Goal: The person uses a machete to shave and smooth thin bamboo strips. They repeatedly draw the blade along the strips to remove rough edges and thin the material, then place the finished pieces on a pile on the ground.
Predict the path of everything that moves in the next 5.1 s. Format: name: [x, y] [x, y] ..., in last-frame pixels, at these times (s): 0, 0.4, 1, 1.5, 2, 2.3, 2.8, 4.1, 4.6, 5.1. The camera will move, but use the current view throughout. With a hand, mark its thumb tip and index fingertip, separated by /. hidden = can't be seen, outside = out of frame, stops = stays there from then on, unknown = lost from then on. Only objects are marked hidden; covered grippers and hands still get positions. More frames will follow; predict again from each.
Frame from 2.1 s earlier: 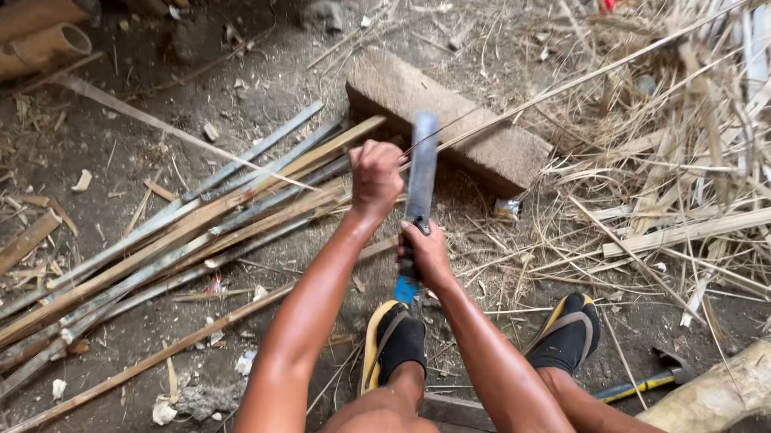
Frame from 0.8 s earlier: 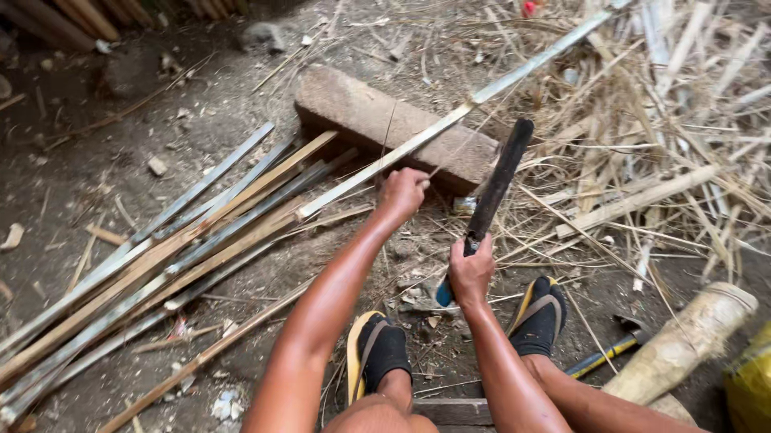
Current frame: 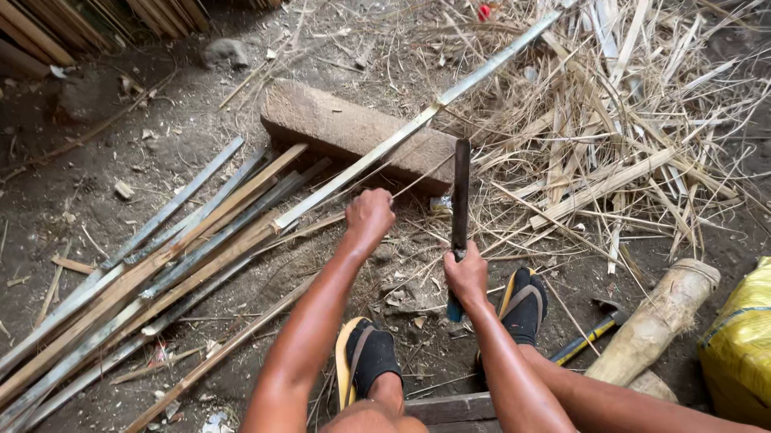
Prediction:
machete with blue handle: [460, 216] [466, 197] [455, 151] [456, 215] [452, 215] [395, 212] [354, 248] [553, 173] [439, 179] [399, 230]
long pale bamboo strip: [431, 112] [431, 112] [431, 112] [431, 112] [431, 112] [431, 112] [431, 112] [433, 122] [449, 146] [449, 143]
thin bamboo sliver: [422, 177] [427, 193] [483, 170] hidden hidden hidden hidden hidden hidden hidden
left hand: [383, 210]/[388, 214] [402, 212]/[407, 219] [467, 203]/[475, 201] [376, 223]/[357, 182] [357, 184]/[354, 187] [305, 167]/[320, 182] [333, 171]/[322, 169] [348, 201]/[337, 196] [349, 256]/[338, 258] [346, 265]/[331, 271]
right hand: [452, 250]/[461, 249] [454, 239]/[461, 237] [442, 242]/[452, 239] [445, 248]/[453, 247] [442, 247]/[450, 246] [392, 253]/[397, 248] [356, 280]/[361, 279] [535, 215]/[542, 211] [454, 237]/[466, 230] [459, 239]/[462, 237]

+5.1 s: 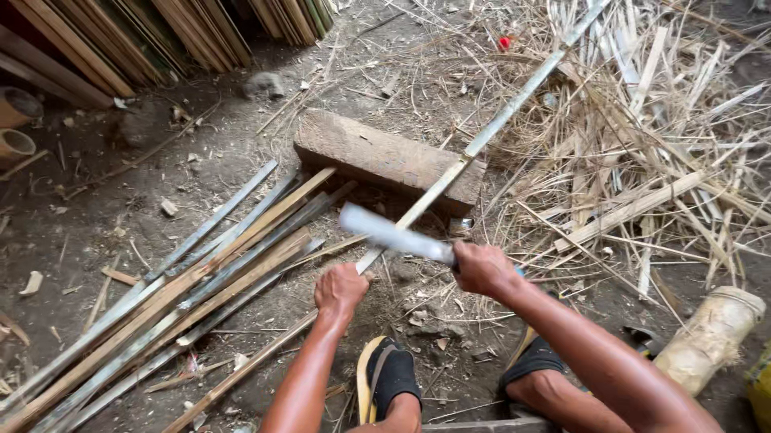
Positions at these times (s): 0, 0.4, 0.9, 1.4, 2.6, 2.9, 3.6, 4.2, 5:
machete with blue handle: [416, 244] [414, 237] [399, 241] [464, 180] [411, 204] [383, 241] [439, 177] [413, 192] [398, 211]
long pale bamboo strip: [464, 160] [460, 164] [457, 160] [443, 167] [409, 181] [408, 193] [384, 186] [354, 214] [333, 253]
left hand: [365, 277]/[350, 283] [349, 278]/[346, 283] [339, 289]/[339, 298] [373, 257]/[358, 253] [334, 261]/[334, 265] [315, 287]/[318, 295] [286, 295]/[277, 292] [329, 259]/[325, 267] [288, 319]/[281, 318]
right hand: [474, 254]/[477, 252] [468, 250]/[473, 249] [454, 267]/[457, 263] [469, 224]/[480, 226] [436, 232]/[455, 246] [420, 250]/[436, 257] [456, 206]/[478, 213] [429, 231]/[448, 244] [425, 249]/[443, 258]

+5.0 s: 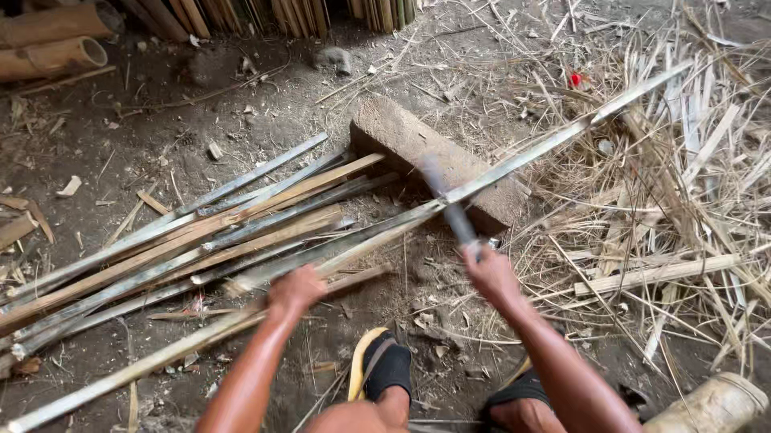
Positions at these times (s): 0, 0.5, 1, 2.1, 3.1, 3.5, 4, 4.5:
machete with blue handle: [453, 213] [490, 199] [487, 198] [499, 190] [521, 188] [478, 211] [497, 206] [447, 238]
long pale bamboo strip: [385, 235] [390, 229] [363, 238] [361, 241] [366, 250] [374, 245] [360, 258] [353, 266]
left hand: [315, 286]/[308, 283] [358, 264]/[346, 246] [355, 259]/[339, 253] [365, 256]/[352, 251] [356, 270]/[342, 253] [381, 255]/[367, 259] [358, 267]/[351, 258] [336, 280]/[333, 273]
right hand: [470, 256]/[483, 270] [498, 239]/[523, 244] [486, 237]/[492, 256] [498, 230]/[501, 255] [527, 229]/[529, 256] [475, 258]/[491, 272] [500, 242]/[511, 258] [493, 263]/[503, 265]

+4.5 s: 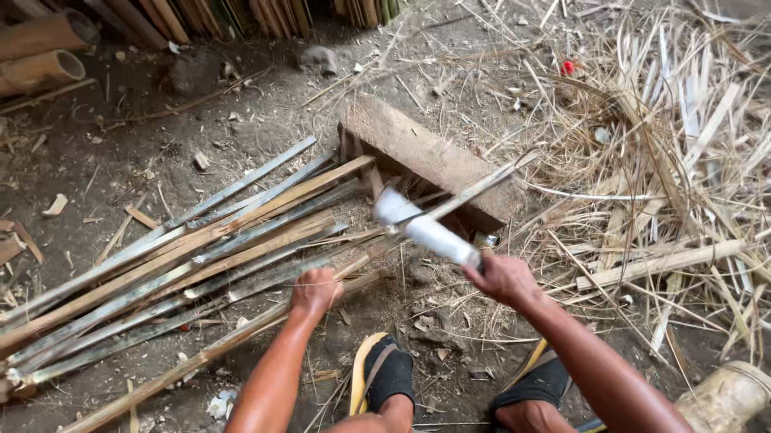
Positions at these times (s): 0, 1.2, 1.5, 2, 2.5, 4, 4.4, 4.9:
machete with blue handle: [436, 237] [471, 208] [510, 224] [518, 226] [494, 201] [495, 199] [527, 210] [507, 247]
long pale bamboo strip: [343, 272] [337, 217] [345, 217] [345, 217] [345, 217] [367, 241] [398, 208] [381, 214]
long flexible bamboo shaving: hidden [359, 175] [490, 165] [465, 207] [452, 229] [590, 222] stops
left hand: [328, 286]/[325, 280] [340, 206]/[336, 205] [476, 192]/[463, 155] [430, 225]/[430, 229] [513, 222]/[504, 226] [352, 257]/[365, 233] [424, 182]/[424, 159] [352, 241]/[359, 225]
right hand: [484, 260]/[495, 261] [473, 224]/[472, 252] [479, 257]/[476, 272] [498, 272]/[487, 279] [488, 270]/[477, 288] [521, 224]/[538, 236] [518, 239]/[506, 253] [509, 252]/[499, 266]

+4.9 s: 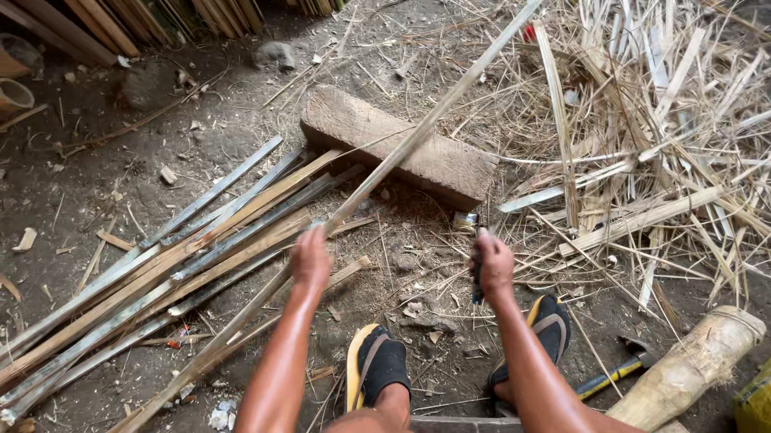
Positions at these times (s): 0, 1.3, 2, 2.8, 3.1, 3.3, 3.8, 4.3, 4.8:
machete with blue handle: [479, 229] [439, 197] [413, 204] [430, 188] [376, 242] [387, 228] [442, 184] [442, 164] [452, 186]
long pale bamboo strip: [343, 214] [404, 189] [406, 177] [390, 188] [403, 183] [402, 180] [400, 185] [399, 179] [396, 201]
left hand: [324, 244]/[330, 227] [343, 254]/[343, 235] [363, 246]/[358, 257] [298, 292]/[294, 297] [318, 264]/[316, 275] [318, 265]/[318, 269] [319, 269]/[317, 272] [271, 311]/[266, 316] [241, 344]/[238, 344]
right hand: [482, 234]/[475, 249] [451, 240]/[464, 249] [436, 241]/[453, 248] [450, 223]/[467, 232] [392, 274]/[418, 272] [406, 262]/[431, 266] [443, 213]/[467, 222] [460, 208]/[477, 223] [474, 214]/[498, 224]

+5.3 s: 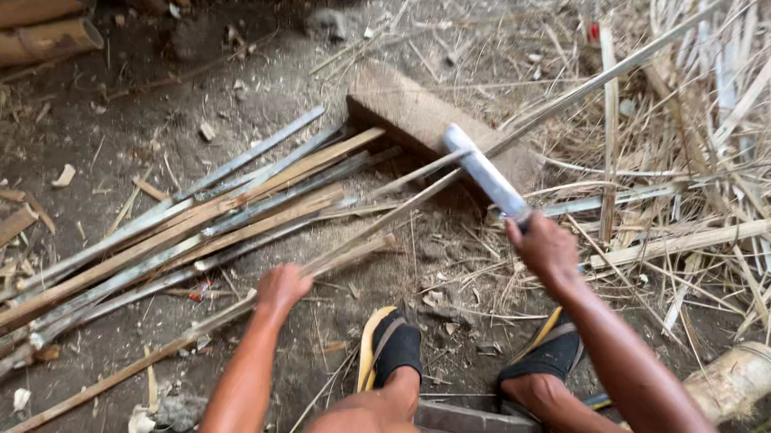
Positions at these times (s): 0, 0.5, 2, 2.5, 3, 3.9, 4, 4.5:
machete with blue handle: [494, 184] [403, 236] [410, 250] [471, 200] [437, 224] [501, 183] [541, 157] [452, 207]
long pale bamboo strip: [446, 180] [462, 175] [463, 182] [456, 181] [470, 180] [447, 193] [441, 190] [459, 181]
left hand: [308, 279]/[304, 280] [358, 252]/[353, 259] [349, 260]/[348, 264] [292, 293]/[289, 297] [371, 246]/[366, 249] [310, 296]/[314, 287] [306, 295]/[308, 289] [394, 250]/[386, 258]
right hand: [506, 229]/[524, 239] [439, 266]/[462, 272] [451, 263]/[470, 266] [496, 230]/[515, 242] [460, 257]/[478, 269] [517, 225]/[534, 235] [539, 204]/[557, 220] [472, 247]/[486, 260]

